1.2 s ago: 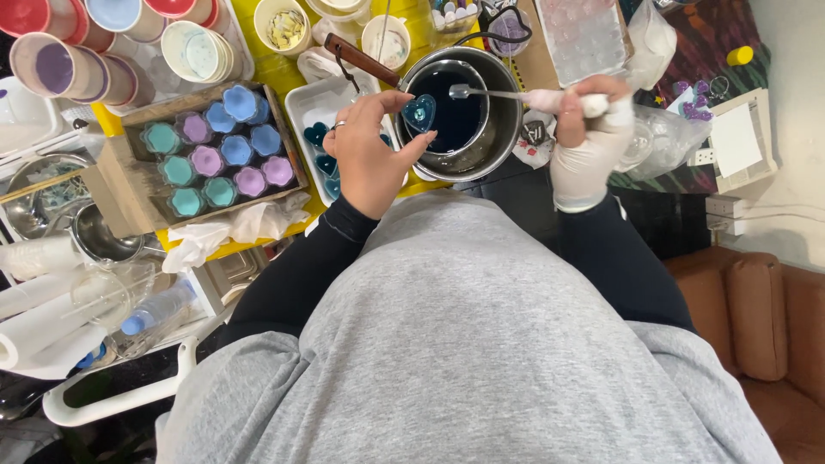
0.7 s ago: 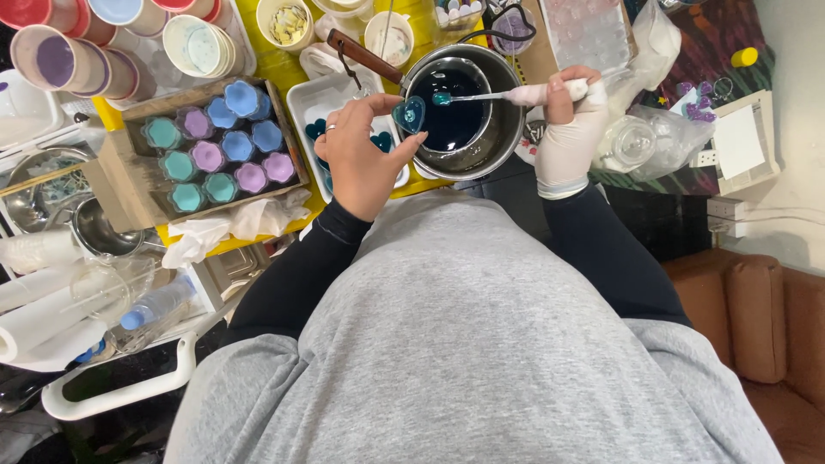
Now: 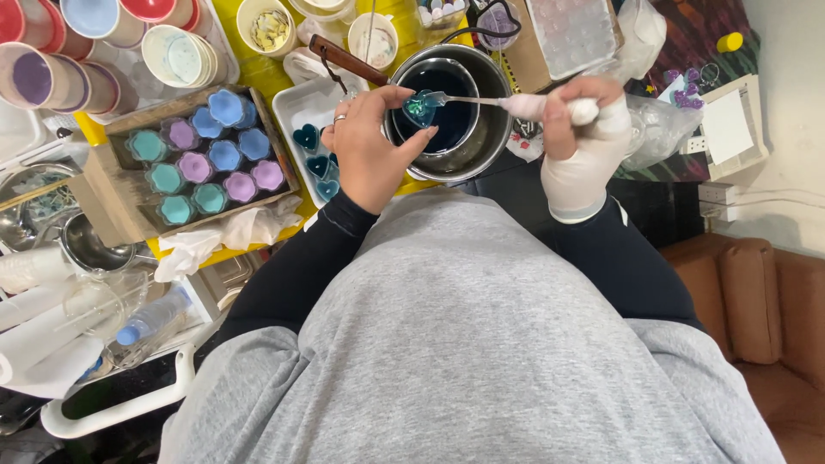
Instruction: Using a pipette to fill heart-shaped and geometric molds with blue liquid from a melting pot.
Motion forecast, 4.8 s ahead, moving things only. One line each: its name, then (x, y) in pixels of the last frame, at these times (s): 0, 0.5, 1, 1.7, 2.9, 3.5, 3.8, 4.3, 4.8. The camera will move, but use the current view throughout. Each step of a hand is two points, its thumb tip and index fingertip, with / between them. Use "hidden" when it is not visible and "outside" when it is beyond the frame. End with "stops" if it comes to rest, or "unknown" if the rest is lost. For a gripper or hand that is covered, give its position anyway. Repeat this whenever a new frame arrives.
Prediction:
clear heart-shaped mold: (420, 108) (417, 108) (390, 110) (409, 109) (390, 111) (399, 116) (421, 116) (415, 117) (399, 120)
long metal spoon with pink and white wrapped handle: (516, 104) (500, 117) (492, 94) (515, 92) (493, 96) (516, 92) (515, 106) (499, 124) (492, 90)
left hand: (430, 133)/(405, 97) (428, 133)/(401, 98) (405, 133)/(377, 101) (420, 134)/(395, 98) (405, 136)/(379, 104) (411, 140)/(388, 108) (429, 140)/(407, 107) (425, 141)/(404, 109) (410, 143)/(387, 113)
right hand: (557, 101)/(567, 93) (517, 131)/(530, 134) (523, 82)/(531, 77) (566, 74)/(568, 74) (528, 84)/(533, 79) (569, 75)/(574, 68) (564, 90)/(566, 92) (521, 139)/(533, 138) (532, 76)/(535, 74)

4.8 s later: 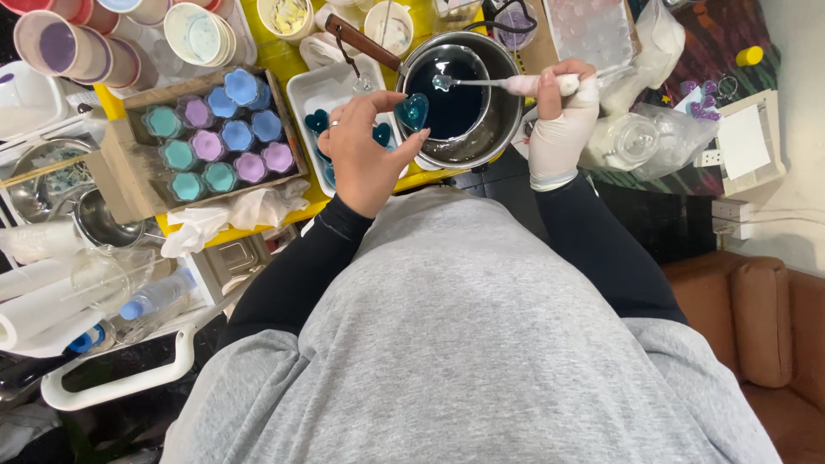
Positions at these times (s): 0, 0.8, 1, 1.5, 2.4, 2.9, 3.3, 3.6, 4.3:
clear heart-shaped mold: (412, 111) (426, 114) (440, 112) (432, 112) (395, 117) (444, 115) (452, 118) (445, 117) (401, 124)
long metal spoon with pink and white wrapped handle: (508, 84) (537, 92) (536, 107) (508, 135) (519, 94) (554, 104) (543, 131) (525, 147) (508, 100)
left hand: (422, 135)/(401, 103) (435, 138)/(415, 105) (447, 137)/(428, 102) (441, 136)/(420, 102) (409, 142)/(384, 111) (451, 140)/(433, 103) (459, 145)/(441, 109) (454, 143)/(433, 109) (417, 147)/(389, 117)
right hand: (550, 72)/(553, 70) (595, 76)/(599, 69) (586, 96)/(591, 90) (524, 156)/(537, 158) (569, 79)/(573, 73) (613, 87)/(614, 89) (584, 134)/(596, 126) (549, 161)/(560, 166) (546, 86)/(550, 81)

